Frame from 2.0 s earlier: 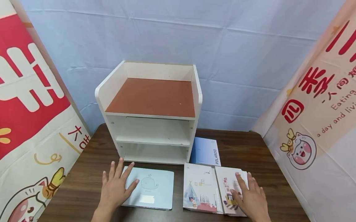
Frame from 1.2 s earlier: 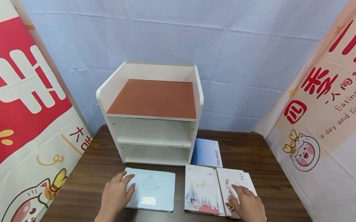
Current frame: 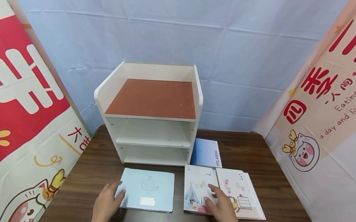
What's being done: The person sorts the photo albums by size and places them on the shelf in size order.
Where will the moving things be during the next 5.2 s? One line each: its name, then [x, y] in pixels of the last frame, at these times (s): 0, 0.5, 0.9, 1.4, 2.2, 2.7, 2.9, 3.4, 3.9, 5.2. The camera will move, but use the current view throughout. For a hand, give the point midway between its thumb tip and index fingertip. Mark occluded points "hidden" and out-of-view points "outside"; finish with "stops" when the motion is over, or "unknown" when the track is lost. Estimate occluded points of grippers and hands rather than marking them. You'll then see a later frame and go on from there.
light blue whale-cover albums: [147, 189] [147, 189] [147, 189] [147, 189] [146, 189] [146, 188] [146, 188] [146, 189] [148, 190] [151, 183]
left hand: [128, 187] [126, 188] [124, 190] [123, 192] [123, 193] [121, 197] [124, 198] [124, 200] [125, 198] [125, 190]
right hand: [210, 191] [201, 190] [192, 190] [183, 194] [173, 197] [176, 193] [177, 194] [172, 198] [174, 197] [180, 193]

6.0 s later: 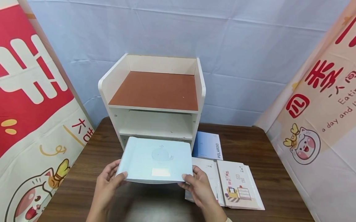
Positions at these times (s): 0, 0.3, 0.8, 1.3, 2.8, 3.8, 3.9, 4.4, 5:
light blue whale-cover albums: [156, 160] [157, 154] [157, 148] [155, 137] [155, 111] [157, 98] [157, 96] [156, 88] [156, 89]
left hand: [129, 166] [128, 161] [125, 155] [122, 144] [119, 117] [128, 105] [128, 103] [128, 91] [133, 92]
right hand: [187, 171] [189, 164] [191, 158] [192, 148] [195, 119] [189, 99] [188, 98] [185, 91] [185, 95]

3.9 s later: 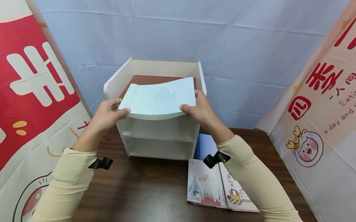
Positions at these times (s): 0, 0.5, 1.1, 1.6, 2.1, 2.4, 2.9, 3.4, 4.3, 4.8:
light blue whale-cover albums: [159, 98] [158, 91] stops
left hand: [131, 105] [132, 93] [136, 94] [142, 96] [143, 91] [142, 93] [144, 106] [145, 119] [152, 144] [160, 156]
right hand: [190, 100] [187, 94] [187, 97] [189, 91] [181, 94] [178, 98] [181, 111] [186, 123] [196, 148] [208, 153]

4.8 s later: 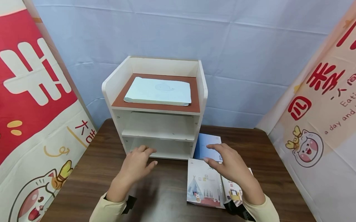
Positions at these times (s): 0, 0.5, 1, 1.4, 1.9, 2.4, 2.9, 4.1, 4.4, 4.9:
white tent-illustrated albums: [205, 183] [205, 183] [205, 183] [205, 183] [205, 183] [205, 183] [205, 182] [199, 183] [196, 184] [194, 186]
left hand: [161, 157] [172, 166] [180, 176] [183, 182] [185, 185] [190, 190] [192, 191] [187, 192] [182, 190] [181, 192]
right hand: [210, 154] [213, 165] [212, 176] [210, 186] [215, 186] [220, 191] [218, 197] [212, 200] [212, 199] [216, 197]

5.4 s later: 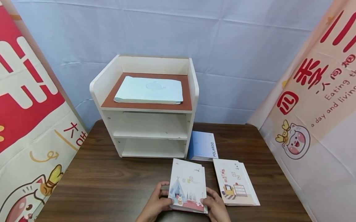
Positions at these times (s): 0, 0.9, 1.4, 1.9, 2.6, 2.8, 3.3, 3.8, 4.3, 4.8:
white tent-illustrated albums: [188, 185] [184, 181] [178, 177] [173, 172] [165, 168] [161, 167] [149, 162] [140, 155] [137, 146] [134, 138]
left hand: [176, 191] [171, 187] [164, 186] [159, 184] [151, 183] [146, 181] [132, 178] [122, 171] [119, 161] [117, 152]
right hand: [207, 194] [205, 191] [201, 190] [197, 184] [189, 180] [185, 180] [173, 177] [164, 170] [161, 162] [157, 155]

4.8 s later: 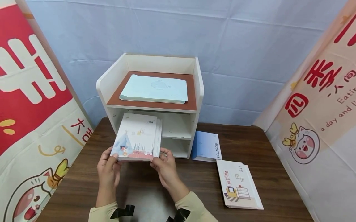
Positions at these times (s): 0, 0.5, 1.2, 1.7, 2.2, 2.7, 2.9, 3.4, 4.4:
white tent-illustrated albums: [137, 136] [137, 130] [137, 126] stops
left hand: [120, 149] [120, 142] [123, 137] [123, 136] [125, 136] [132, 143] [137, 148] [149, 159] [170, 184]
right hand: [159, 154] [158, 145] [156, 137] [155, 137] [156, 137] [158, 146] [157, 152] [160, 166] [177, 182]

